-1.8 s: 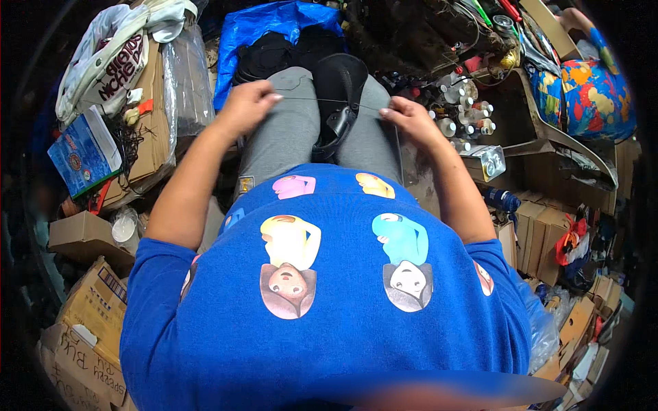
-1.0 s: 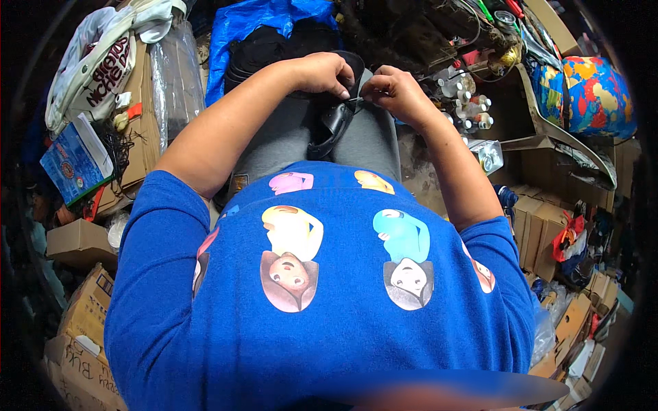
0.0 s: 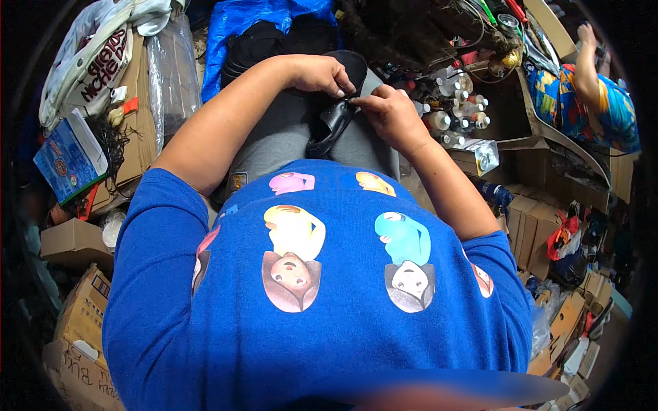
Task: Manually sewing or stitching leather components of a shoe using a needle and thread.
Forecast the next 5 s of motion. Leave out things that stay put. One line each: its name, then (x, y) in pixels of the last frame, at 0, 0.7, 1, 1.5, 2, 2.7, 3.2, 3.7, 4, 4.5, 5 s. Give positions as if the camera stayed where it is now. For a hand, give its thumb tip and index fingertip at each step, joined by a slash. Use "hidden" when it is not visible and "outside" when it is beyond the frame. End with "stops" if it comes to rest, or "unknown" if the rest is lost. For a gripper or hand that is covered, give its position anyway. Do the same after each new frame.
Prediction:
black leather shoe: (338, 105) (339, 104) (334, 101) (334, 101) (334, 101) (350, 99) (343, 112) (337, 116) stops
black thread with needles: (352, 99) (360, 97) (354, 97) (365, 95) (353, 99) (369, 138) (369, 138) (376, 127) (363, 126) (353, 124) (350, 124)
left hand: (341, 99)/(352, 93) (339, 80)/(348, 56) (296, 112)/(302, 97) (278, 83)/(281, 72) (256, 46)/(266, 63) (340, 143)/(341, 113) (340, 105)/(342, 91) (361, 102)/(368, 82) (353, 97)/(364, 85) (349, 100)/(367, 92) (345, 99)/(364, 94)
right hand: (371, 113)/(358, 106) (364, 98)/(364, 90) (368, 110)/(375, 102) (409, 69)/(407, 80) (414, 91)/(415, 106) (361, 87)/(372, 82) (361, 99)/(381, 91) (377, 142)/(390, 146) (376, 132)/(371, 120) stops

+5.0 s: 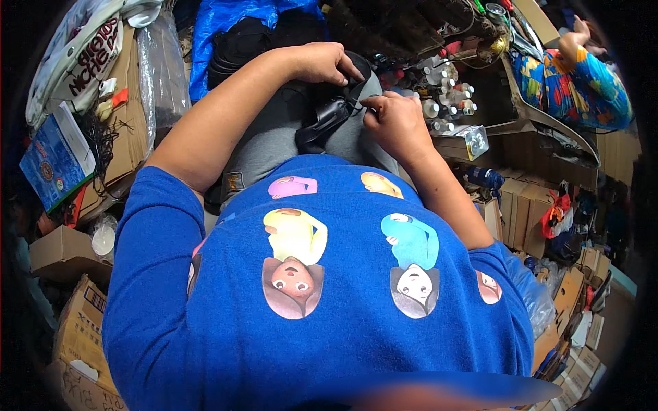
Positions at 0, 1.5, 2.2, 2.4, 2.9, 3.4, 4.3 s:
black thread with needles: (358, 104) (359, 98) (354, 97) (355, 95) (351, 92) stops
left hand: (341, 87)/(360, 81) (337, 94)/(366, 81) (338, 94)/(365, 82) (339, 94)/(365, 82) (341, 95)/(364, 81) (266, 63)/(267, 48) (319, 92)/(333, 88)
right hand: (370, 116)/(367, 106) (375, 116)/(369, 104) (369, 111)/(364, 105) (369, 111)/(362, 103) (367, 109)/(358, 100) (366, 109)/(360, 100) (370, 104)/(356, 97)

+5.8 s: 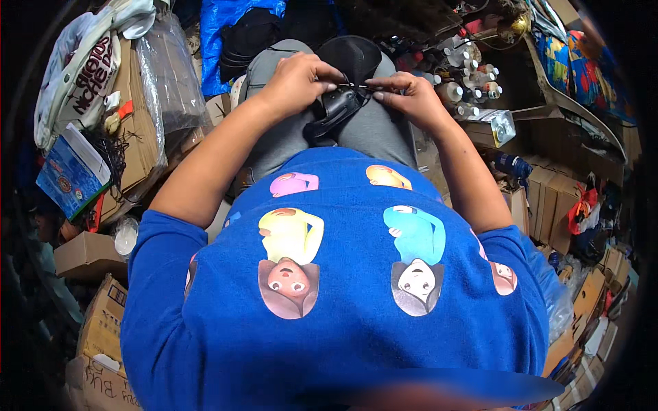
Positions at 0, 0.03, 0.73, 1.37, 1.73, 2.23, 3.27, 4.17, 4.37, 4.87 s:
black thread with needles: (356, 86) (356, 86) (355, 84) (373, 84) (365, 83) (362, 86) (348, 72) (377, 84) (373, 80) (368, 85)
left hand: (330, 87)/(342, 78) (330, 87)/(340, 76) (342, 82)/(337, 75) (340, 83)/(345, 76) (333, 84)/(342, 76) (202, 82)/(207, 74) unknown
right hand: (377, 99)/(367, 85) (376, 99)/(368, 84) (369, 87)/(375, 86) (412, 94)/(413, 90) (385, 89)/(387, 81) (430, 100)/(430, 95) (506, 146)/(510, 135) (407, 85)/(401, 75) (389, 85)/(385, 75) (381, 94)/(377, 84)

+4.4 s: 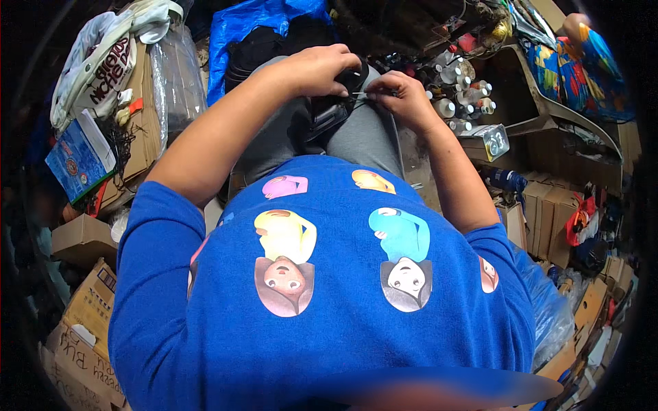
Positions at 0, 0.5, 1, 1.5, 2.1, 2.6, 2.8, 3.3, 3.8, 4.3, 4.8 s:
black leather shoe: (333, 103) (333, 103) (332, 105) (334, 103) (334, 103) (332, 99) (332, 99) (332, 99) (333, 95) (335, 84) (334, 94)
black thread with needles: (361, 96) (356, 100) (351, 87) (348, 103) (359, 102) (359, 105) (354, 107) (342, 105) (303, 99) (358, 103) (357, 80)
left hand: (345, 87)/(359, 65) (337, 98)/(348, 91) (329, 94)/(349, 82) (324, 100)/(327, 85) (320, 95)/(326, 88) (278, 27)/(285, 44) (254, 41)/(246, 61) (227, 77)/(237, 66) (223, 47)/(220, 46) (330, 128)/(320, 104) (335, 85)/(334, 70)
right hand: (373, 98)/(369, 88) (365, 107)/(361, 97) (361, 101)/(358, 100) (362, 104)/(368, 99) (430, 73)/(413, 71) (389, 119)/(403, 127) (400, 137)/(411, 144) (436, 132)/(442, 114) (352, 82)/(359, 59) (346, 84)/(363, 79) (353, 85)/(370, 79)

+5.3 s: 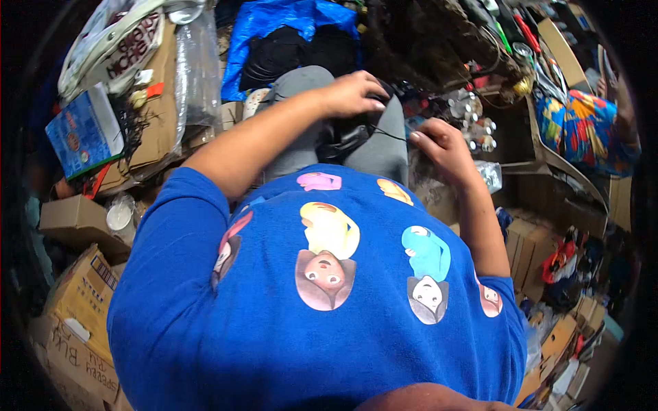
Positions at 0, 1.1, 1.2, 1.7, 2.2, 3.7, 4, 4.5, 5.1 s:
black thread with needles: (391, 135) (379, 128) (380, 129) (385, 125) (373, 119) stops
left hand: (377, 113)/(386, 97) (361, 114)/(382, 104) (361, 114)/(382, 104) (369, 117)/(392, 107) (347, 90)/(360, 79) (346, 114)/(359, 108) (353, 115)/(362, 110) (351, 118)/(357, 107) (350, 112)/(349, 106)
right hand: (411, 139)/(414, 136) (396, 130)/(391, 123) (394, 130)/(390, 123) (398, 130)/(391, 124) (386, 130)/(385, 120) (394, 125)/(382, 118) (390, 126)/(379, 116) (383, 129)/(379, 117) (393, 126)/(393, 122)

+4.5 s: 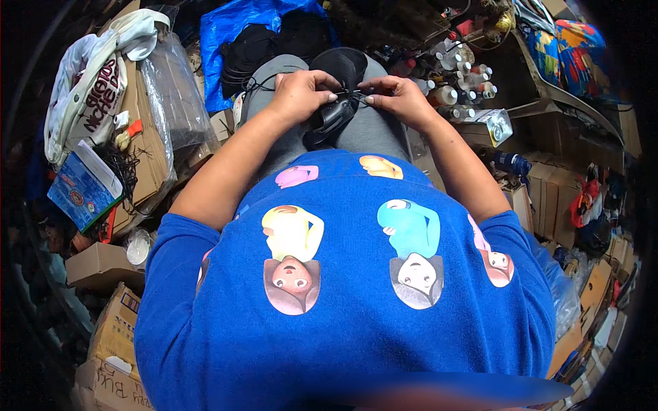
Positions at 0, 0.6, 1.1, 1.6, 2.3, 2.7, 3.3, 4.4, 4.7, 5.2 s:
black thread with needles: (351, 94) (355, 91) (366, 89) (353, 91) (353, 92) (351, 93) (347, 92) (358, 90) (354, 91) (348, 87)
left hand: (332, 98)/(335, 86) (328, 93)/(326, 87) (338, 90)/(341, 86) (289, 88)/(291, 88) (233, 100)/(234, 89) (40, 173)/(34, 171) (292, 91)/(287, 89) (344, 91)/(350, 85) (340, 93)/(354, 86) (333, 80)/(336, 50)
right hand: (367, 100)/(360, 89) (377, 95)/(377, 90) (395, 73)/(397, 66) (392, 95)/(385, 90) (418, 106)/(413, 96) (551, 146)/(552, 141) (385, 95)/(391, 88) (371, 97)/(364, 89) (376, 103)/(365, 98) (358, 90)/(358, 84)

